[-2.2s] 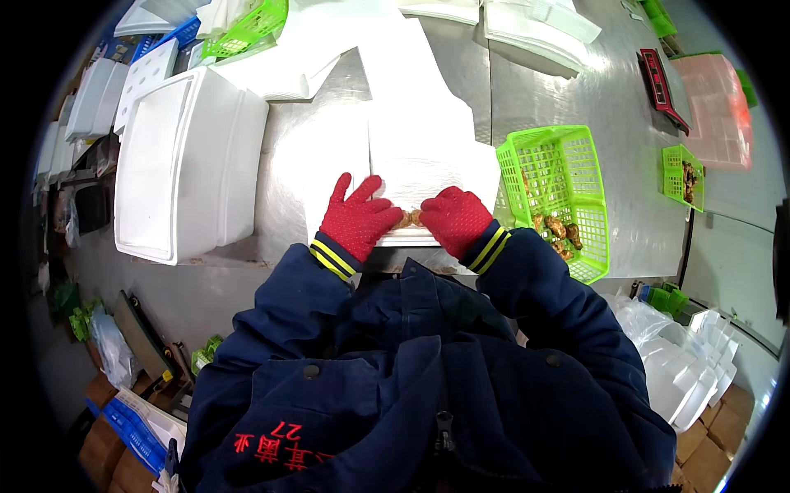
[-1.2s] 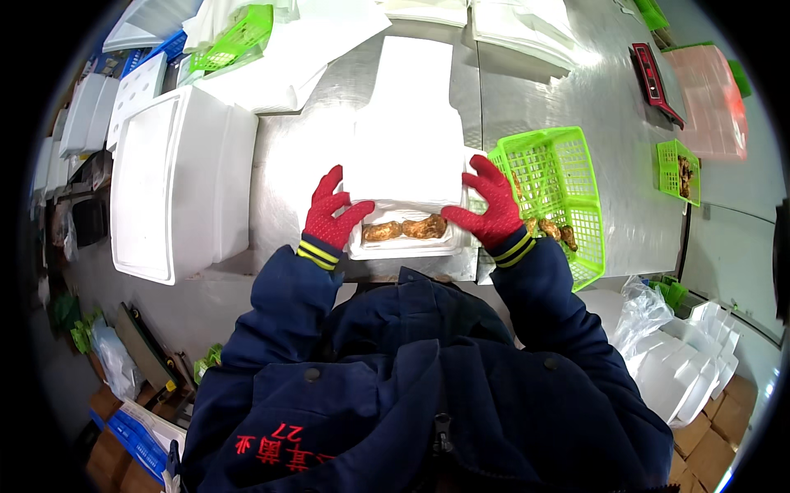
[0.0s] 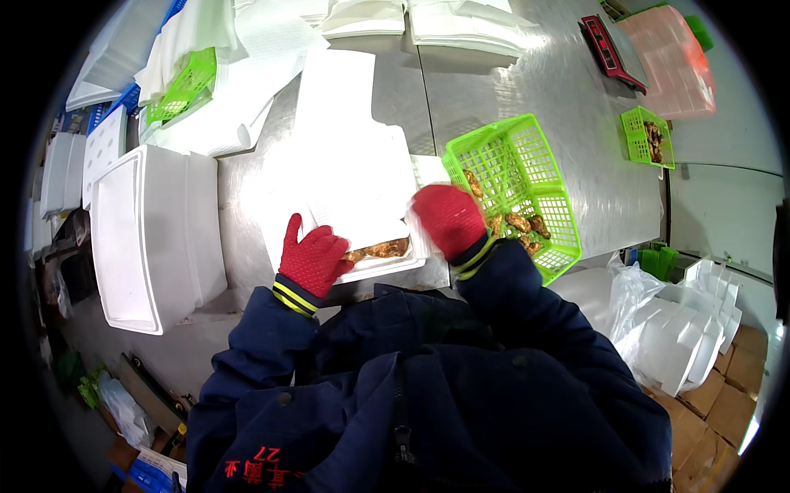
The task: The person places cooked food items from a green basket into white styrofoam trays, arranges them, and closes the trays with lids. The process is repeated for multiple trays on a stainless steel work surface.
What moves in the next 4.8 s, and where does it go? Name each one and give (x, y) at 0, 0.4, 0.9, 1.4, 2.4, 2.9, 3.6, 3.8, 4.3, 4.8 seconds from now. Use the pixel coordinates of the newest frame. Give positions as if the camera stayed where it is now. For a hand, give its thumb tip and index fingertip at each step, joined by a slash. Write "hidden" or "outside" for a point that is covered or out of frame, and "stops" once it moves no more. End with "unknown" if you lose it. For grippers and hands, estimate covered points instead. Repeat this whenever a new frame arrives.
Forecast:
brown mushroom: (473, 184) (482, 169) (346, 233) stops
brown mushroom: hidden hidden (523, 221) (514, 206) (372, 227) stops
left hand: (343, 265)/(345, 245) (327, 233)/(324, 214) (328, 245)/(330, 218) (333, 246)/(335, 220) (339, 245)/(339, 230) (344, 245)/(344, 227) (336, 242)/(342, 222) (336, 243)/(341, 222) (341, 243)/(347, 220) (349, 249)/(345, 218)
right hand: (417, 216)/(412, 206) (479, 171)/(480, 159) (391, 223)/(394, 197) (514, 205)/(520, 204) (380, 229)/(372, 213) (390, 225)/(382, 214) (398, 228)/(386, 213) (395, 225)/(380, 208) (403, 230)/(386, 216) (401, 229)/(390, 216)

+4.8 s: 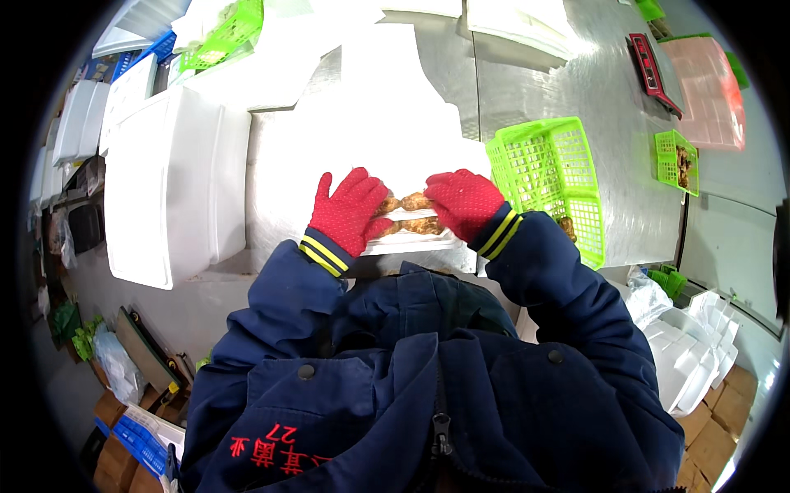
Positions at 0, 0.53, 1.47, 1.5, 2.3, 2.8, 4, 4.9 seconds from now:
brown mushroom: hidden hidden hidden hidden (531, 220) (531, 220) (378, 185) (386, 180)
brown mushroom: hidden hidden hidden hidden (568, 228) (568, 228) (568, 228) (418, 180)
left hand: (382, 222)/(383, 190) (363, 192)/(349, 157) (372, 185)/(349, 161) (373, 186)/(353, 166) (380, 229)/(380, 194) (370, 240)/(377, 190) (366, 204)/(369, 172) (361, 187)/(376, 172)
right hand: (440, 208)/(431, 194) (448, 170)/(454, 151) (430, 184)/(436, 167) (431, 182)/(435, 169) (434, 188)/(441, 158) (460, 209)/(459, 190) (593, 203)/(594, 197) (427, 187)/(414, 164)

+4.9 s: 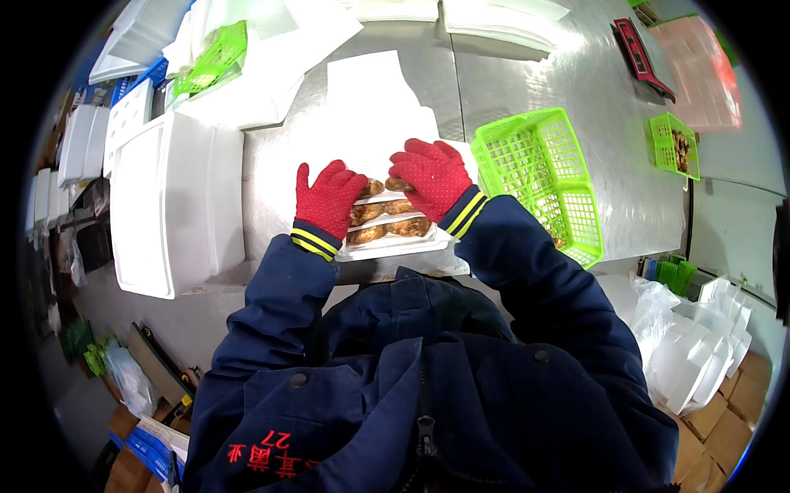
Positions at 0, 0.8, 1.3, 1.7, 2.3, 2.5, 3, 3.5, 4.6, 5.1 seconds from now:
long white paper towel: (374, 127) (374, 127) (375, 116) (376, 110) (375, 121) stops
brown mushroom: (367, 213) (367, 213) (367, 213) (367, 213) (367, 213) (379, 212) hidden hidden (453, 138) (536, 201)
brown mushroom: (401, 207) (401, 207) (401, 207) (401, 207) (401, 207) (391, 209) hidden hidden (445, 177) (561, 199)
brown mushroom: (372, 187) (372, 191) (363, 189) (363, 189) (359, 179) hidden hidden hidden (423, 107) (524, 159)
brown mushroom: (397, 184) (398, 187) (410, 183) (410, 183) (405, 175) hidden hidden hidden (445, 160) (549, 207)
left hand: (347, 195)/(360, 180) (348, 198)/(362, 181) (349, 145)/(329, 117) (353, 160)/(331, 144) (356, 189)/(355, 162) (368, 226)/(365, 207) (366, 208)/(365, 184) (347, 215)/(341, 201) (454, 119)/(437, 96) (426, 178)/(425, 170)
right hand: (409, 190)/(393, 169) (418, 193)/(411, 182) (410, 142)/(421, 116) (418, 153)/(424, 148) (411, 186)/(393, 157) (400, 224)/(397, 204) (384, 200)/(379, 186) (353, 209)/(358, 200) (446, 169)/(440, 150) (538, 198)/(557, 185)

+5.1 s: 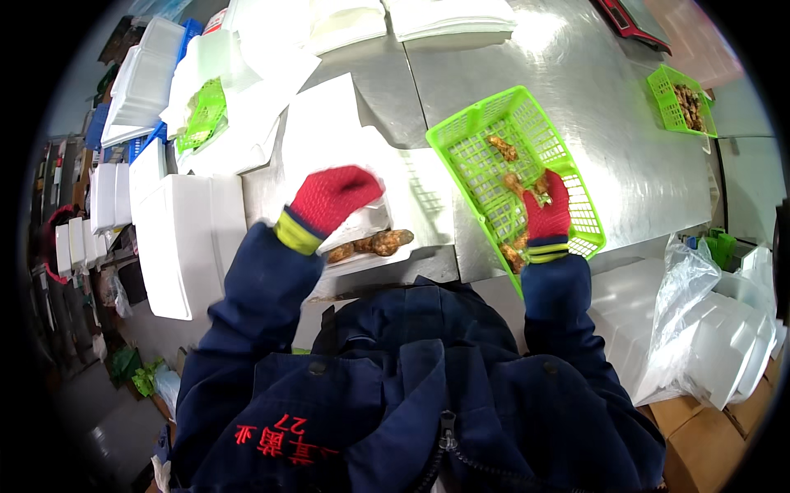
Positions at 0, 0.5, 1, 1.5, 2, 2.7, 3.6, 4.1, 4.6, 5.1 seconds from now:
long white paper towel: (327, 145) (327, 145) (327, 145) (327, 145) (321, 179) (368, 66) (381, 57) stops
slender brown mushroom: (348, 249) (365, 245) (324, 199) (523, 149) (523, 149) (523, 149) (523, 149) (523, 149) (523, 149) hidden
thick brown mushroom: (391, 242) (390, 245) (392, 240) (554, 188) (531, 174) (531, 174) (531, 174) (531, 174) hidden hidden
brown mushroom: (542, 186) (526, 177) (526, 177) hidden hidden hidden hidden hidden hidden hidden
brown mushroom: hidden hidden hidden hidden hidden hidden (351, 190) (370, 194) (375, 156) (486, 155)
white paper liner: hidden hidden hidden hidden hidden (363, 217) (360, 253) (368, 251) (368, 248) (340, 206)
left hand: (374, 195)/(376, 187) (354, 248)/(351, 231) (315, 199)/(311, 187) (408, 192)/(382, 154) (305, 218)/(298, 209) (360, 190)/(360, 157) (340, 273)/(351, 256) (354, 298)/(362, 286) (346, 270)/(353, 257) (329, 167)/(330, 148)
right hand: (522, 190)/(542, 172) (375, 233)/(383, 223) (378, 236)/(382, 221) (563, 189)/(558, 191) (351, 235)/(337, 167) (425, 125)/(407, 93) (371, 192)/(367, 180) (374, 196)/(377, 190) (366, 163)/(386, 161) (473, 115)/(493, 73)

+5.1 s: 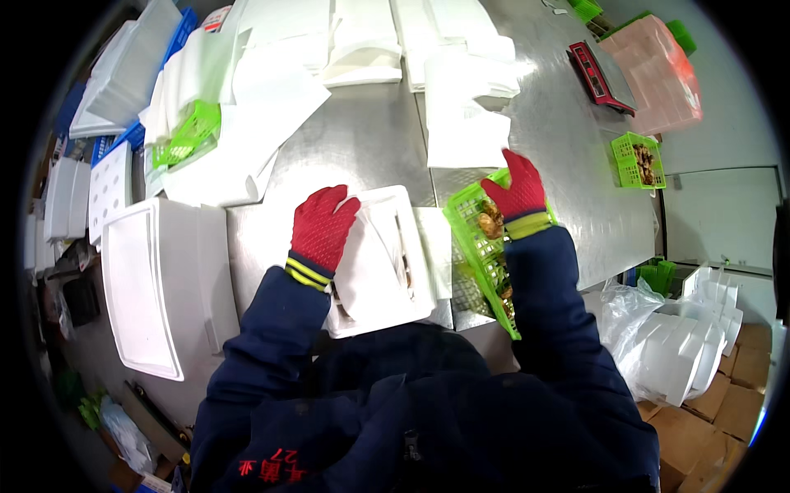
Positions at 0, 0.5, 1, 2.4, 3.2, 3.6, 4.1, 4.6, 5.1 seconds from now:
long white paper towel: (463, 121) (468, 112) (265, 178) (268, 240) stops
white paper liner: (370, 265) (371, 266) (344, 289) stops
thin white tissue sheets: (272, 105) (272, 105) (272, 105) (272, 105) (283, 186) (294, 192) (290, 192) (238, 111) (317, 167)
wavy white tissue sheet: (191, 76) (191, 76) (191, 76) (160, 80) (179, 89) stops
left hand: (349, 219)/(355, 201) (378, 252)/(381, 224) (292, 206)/(270, 181) (226, 254)/(203, 240) (243, 248)/(236, 235) (243, 252)/(236, 242) (247, 254)/(239, 245) (212, 248)/(221, 238) (240, 228)/(243, 200)
right hand: (482, 182)/(505, 147) (440, 146)/(445, 143) (312, 229)/(304, 224) (161, 31)/(163, 24) (208, 101)/(216, 85) (216, 75)/(223, 72) (214, 77)/(223, 72) outside (288, 287)/(254, 255)

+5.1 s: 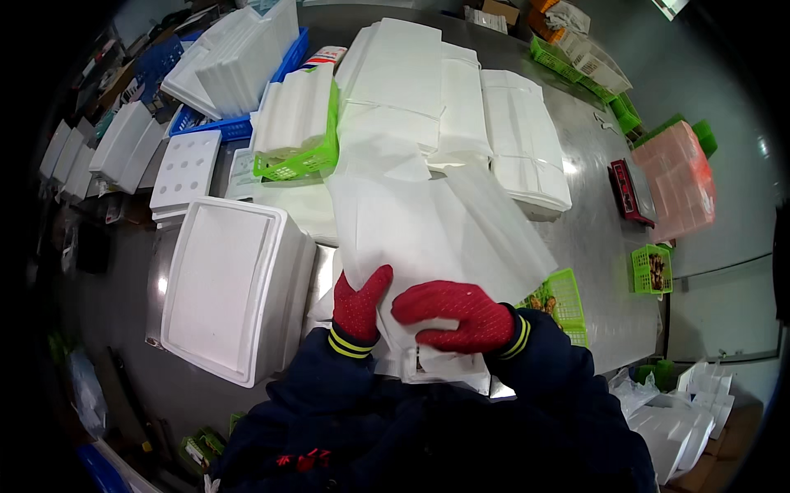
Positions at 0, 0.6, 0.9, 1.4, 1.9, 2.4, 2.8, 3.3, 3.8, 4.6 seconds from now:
long white paper towel: (373, 286) (373, 286) (373, 286) (373, 286) (373, 286) (373, 286) (373, 286) (380, 264) (484, 217) (488, 280)
thin white tissue sheets: (432, 240) (530, 280) (518, 296) (465, 307) (444, 315) (447, 323) (451, 319) (445, 324) stops
left hand: (383, 271)/(383, 249) (469, 257)/(463, 227) (514, 341)/(514, 302) (454, 312)/(467, 295) (452, 357)/(458, 321) (449, 311)/(456, 286) (442, 307)/(452, 294) (360, 237)/(348, 238) (412, 270)/(424, 245) (458, 256)/(455, 242)
right hand: (433, 329)/(418, 298) (565, 305)/(553, 281) (533, 306)/(522, 284) (479, 326)/(481, 290) (448, 331)/(455, 320) (441, 357)/(442, 342) (431, 363)/(428, 352) (459, 329)/(457, 316) (507, 279)/(513, 230) (521, 296)/(512, 259)

